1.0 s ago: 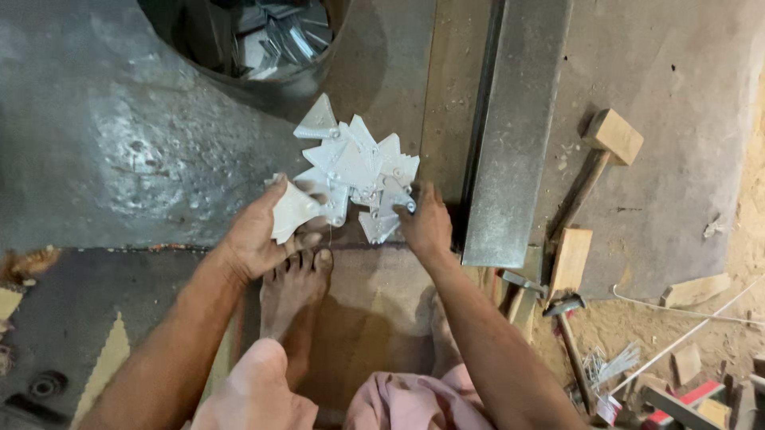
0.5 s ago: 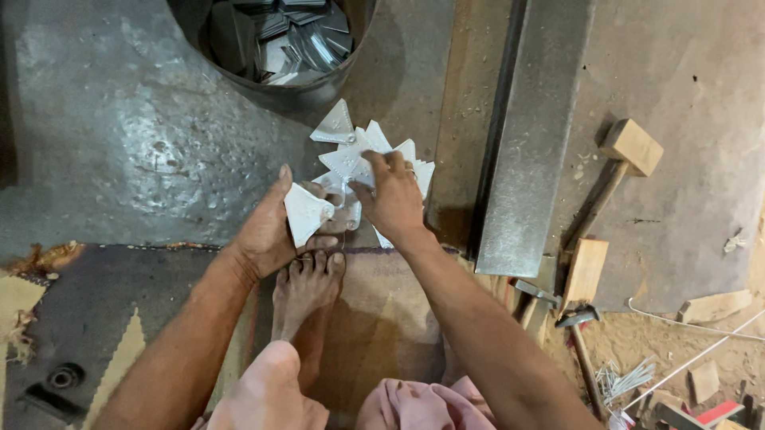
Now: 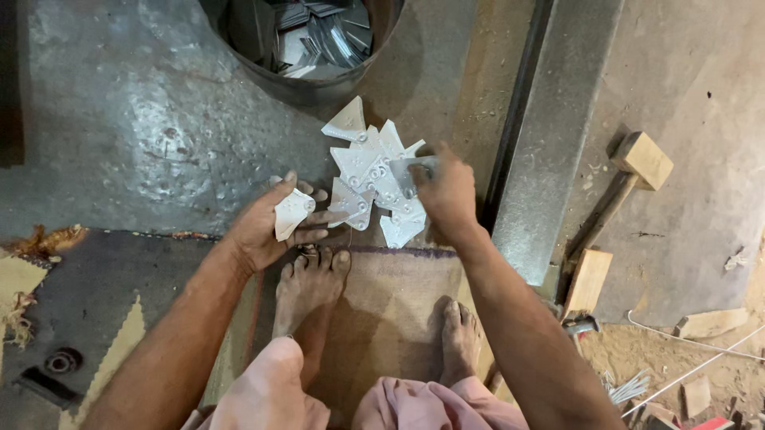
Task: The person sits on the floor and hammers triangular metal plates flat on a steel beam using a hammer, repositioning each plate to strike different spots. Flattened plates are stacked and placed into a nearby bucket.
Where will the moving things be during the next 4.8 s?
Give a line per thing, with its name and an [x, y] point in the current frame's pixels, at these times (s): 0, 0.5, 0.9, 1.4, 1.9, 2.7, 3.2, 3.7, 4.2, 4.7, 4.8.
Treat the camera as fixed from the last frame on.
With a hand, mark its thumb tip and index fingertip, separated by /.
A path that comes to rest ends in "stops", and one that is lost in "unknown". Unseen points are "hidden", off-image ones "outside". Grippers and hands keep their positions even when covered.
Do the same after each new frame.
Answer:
stack of triangular metal plates: [292, 213] [322, 218] [313, 224] [288, 217] [307, 230] [336, 175] hidden hidden hidden hidden hidden
pile of triangular metal plates: [377, 179] [377, 179] [377, 179] [377, 179] [377, 179] [389, 177] [386, 186] [352, 197] [111, 319] outside outside
triangular metal plate: [347, 122] [347, 122] [347, 122] [347, 122] [344, 122] hidden hidden [315, 125] stops
triangular metal plate: hidden hidden hidden hidden hidden hidden hidden hidden [264, 173] [333, 213] [333, 213]
triangular metal plate: hidden hidden hidden hidden hidden hidden hidden hidden [369, 245] [388, 223] [388, 225]
left hand: [287, 175]/[310, 191] [314, 180]/[342, 192] [292, 178]/[334, 191] [284, 179]/[309, 199] [302, 199]/[328, 208] [345, 187]/[327, 167] [362, 208]/[344, 177] [349, 220]/[336, 195] [246, 257]/[239, 233] outside outside
right hand: [410, 170]/[418, 153] [366, 201]/[374, 186] [349, 214]/[358, 191] [372, 179]/[379, 163] [349, 136]/[373, 105] [407, 198]/[436, 159] [374, 213]/[397, 179] [362, 218]/[366, 183] [321, 211]/[317, 202] [388, 238]/[403, 220] [388, 236]/[412, 209]

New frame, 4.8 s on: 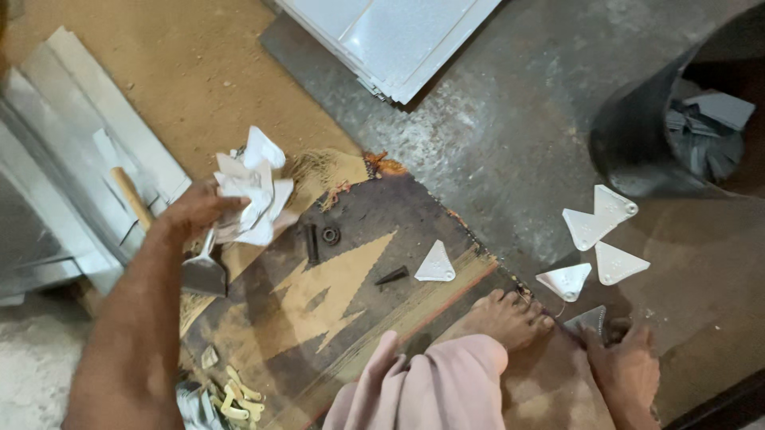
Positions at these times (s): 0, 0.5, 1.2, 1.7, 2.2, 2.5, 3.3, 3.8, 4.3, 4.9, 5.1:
pile of triangular metal plates: [253, 197] [312, 204] [558, 197] stops
triangular metal plate: [612, 205] [612, 205] [612, 205] [600, 236] [542, 265] [524, 243] hidden hidden hidden hidden hidden
triangular metal plate: [583, 228] [583, 228] [583, 228] [563, 248] [544, 266] [524, 252] hidden hidden hidden hidden hidden
triangular metal plate: [618, 263] [618, 263] [629, 256] [603, 267] [562, 295] [604, 270] hidden hidden hidden hidden hidden
triangular metal plate: [565, 281] [565, 281] [565, 281] [565, 281] [554, 295] [587, 279] hidden hidden hidden hidden hidden
triangular metal plate: [587, 324] [581, 337] [596, 283] [604, 268] [562, 295] [607, 270] hidden hidden hidden hidden hidden
triangular metal plate: [435, 264] [435, 264] [511, 244] [527, 255] [541, 265] [523, 247] hidden hidden hidden hidden hidden
stack of oblong metal plates: hidden hidden [638, 110] [638, 110] [638, 110] [638, 110] [636, 124] [694, 117] [653, 271] [552, 221] [546, 200]
left hand: [252, 203]/[249, 194] [324, 226]/[306, 190] [512, 239]/[507, 231] [589, 247]/[601, 209] [537, 270]/[540, 248] [526, 218]/[534, 227] [524, 335]/[535, 318] [514, 336]/[528, 319] [611, 262]/[616, 245] [591, 254]/[596, 228] [571, 237]/[578, 209]
right hand: [581, 332]/[623, 329] [588, 326]/[604, 325] [589, 289]/[633, 257] [600, 287]/[620, 275] [560, 310]/[583, 284] [600, 282]/[618, 274] [632, 129]/[646, 118] [705, 113]/[723, 96] [700, 284]/[713, 262] outside outside

